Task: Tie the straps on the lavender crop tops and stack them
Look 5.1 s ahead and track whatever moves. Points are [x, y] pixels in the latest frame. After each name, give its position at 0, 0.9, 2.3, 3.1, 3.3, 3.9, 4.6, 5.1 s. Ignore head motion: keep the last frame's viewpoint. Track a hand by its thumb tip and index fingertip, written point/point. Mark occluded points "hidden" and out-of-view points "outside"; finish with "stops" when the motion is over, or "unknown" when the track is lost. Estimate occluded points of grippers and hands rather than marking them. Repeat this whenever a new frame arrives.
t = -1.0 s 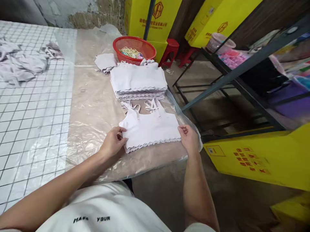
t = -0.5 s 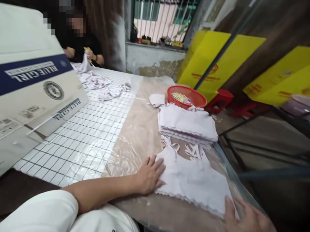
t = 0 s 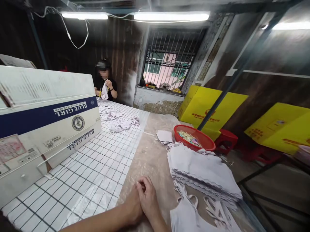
lavender crop top: hidden [122, 124] [122, 124] [133, 210] [135, 201] [132, 195] [131, 199] [127, 197]
lavender crop top: hidden [115, 126] [103, 183] [94, 169] stops
left hand: [150, 198]/[154, 188] [116, 133]/[118, 132] [99, 162]/[100, 156] [118, 206]/[121, 192] [118, 184]/[116, 191] [122, 179]/[121, 178] [126, 171]/[125, 172] [123, 161]/[121, 165]
right hand: [138, 181]/[136, 186] [124, 138]/[124, 137] [133, 173]/[133, 174] [129, 179]/[132, 185] [138, 170]/[139, 168] [124, 193]/[127, 186] [137, 208]/[139, 203] [132, 205]/[138, 195]

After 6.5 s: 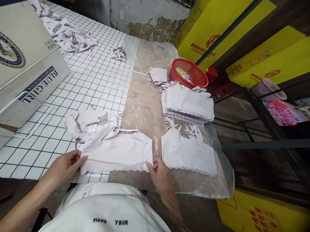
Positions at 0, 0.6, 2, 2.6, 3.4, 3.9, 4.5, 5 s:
lavender crop top: [118, 152] [119, 154] [119, 154] [120, 153] [123, 156] [123, 137] [68, 36] [68, 36]
lavender crop top: [88, 120] [88, 120] [88, 120] [88, 120] [88, 120] [88, 120] [94, 121] [100, 125]
left hand: [90, 157]/[79, 164] [90, 155]/[83, 158] [140, 119]/[134, 120] [145, 120]/[141, 120] [143, 128]/[140, 130] [144, 88]/[138, 95] [73, 106]/[74, 108] [83, 120]/[86, 121]
right hand: [149, 161]/[153, 166] [149, 160]/[152, 165] [141, 133]/[139, 136] [140, 122]/[138, 125] [146, 120]/[145, 126] [123, 132]/[123, 128] [85, 52]/[94, 58] [119, 120]/[119, 121]

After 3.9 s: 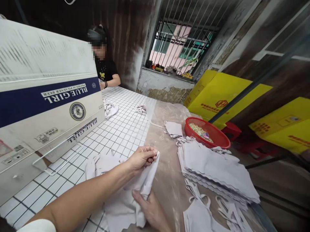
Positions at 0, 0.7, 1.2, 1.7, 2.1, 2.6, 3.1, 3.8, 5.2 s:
lavender crop top: [132, 197] [112, 100] stops
lavender crop top: [103, 165] [108, 169] [111, 173] [118, 209] [127, 211] [130, 210] [126, 205] [117, 195] [125, 201]
left hand: [160, 151]/[154, 154] [97, 150]/[96, 151] [98, 164]/[100, 165] [85, 199]/[82, 202] [109, 226]/[108, 223] [115, 222]/[115, 224] [131, 199]/[121, 208] [107, 176]/[106, 171] [101, 205]/[101, 195]
right hand: [134, 193]/[133, 184] [119, 112]/[123, 115] [131, 171]/[131, 173] outside [143, 220]/[144, 217] outside [157, 179]/[157, 177] [137, 200]/[135, 203] [138, 227]/[140, 217]

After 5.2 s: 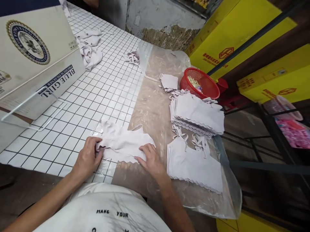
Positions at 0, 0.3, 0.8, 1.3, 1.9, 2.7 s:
lavender crop top: [125, 143] [124, 146] [127, 147] [141, 150] [155, 155] [131, 143]
left hand: [103, 148]/[102, 142] [94, 147]/[92, 142] [95, 152]/[95, 150] [96, 134]/[91, 131] [127, 143]/[129, 129] [168, 130]/[171, 133]
right hand: [136, 156]/[138, 151] [143, 161]/[142, 155] [154, 158]/[152, 157] [191, 154]/[190, 154] [192, 162]/[191, 165] [111, 169]/[113, 167]

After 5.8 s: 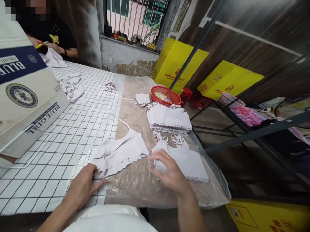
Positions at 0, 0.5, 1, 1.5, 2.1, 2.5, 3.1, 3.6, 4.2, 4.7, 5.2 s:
lavender crop top: [121, 153] [121, 152] [123, 149] [123, 149] [124, 148] [120, 148] [118, 151] [117, 151] [112, 156] [121, 155] [119, 95]
left hand: [104, 176]/[95, 176] [103, 151]/[101, 154] [104, 153]/[97, 149] [99, 156]/[97, 159] [103, 155]/[101, 155] [101, 154]/[100, 155] [110, 166]/[111, 166] [93, 167]/[93, 167] [92, 163]/[85, 163] [67, 167]/[70, 160] [78, 82]/[82, 82]

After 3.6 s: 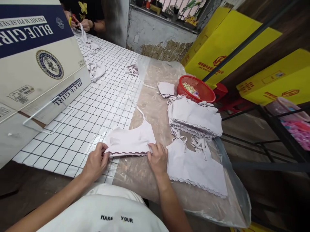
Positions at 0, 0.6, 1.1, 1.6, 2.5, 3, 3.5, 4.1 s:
lavender crop top: [131, 140] [125, 143] [137, 148] [145, 78] [122, 148] [124, 146] [125, 145] [127, 146]
left hand: [107, 151]/[106, 150] [106, 146]/[99, 144] [83, 145]/[87, 139] [103, 55]/[107, 55] [93, 156]/[91, 157] [100, 139]/[100, 138] [95, 152]/[96, 147] [95, 153]/[95, 153]
right hand: [152, 149]/[148, 146] [145, 149]/[148, 145] [188, 152]/[184, 151] [188, 83]/[182, 80] [155, 168]/[150, 164] [149, 146]/[150, 150] [158, 160]/[156, 160] [158, 150]/[161, 154]

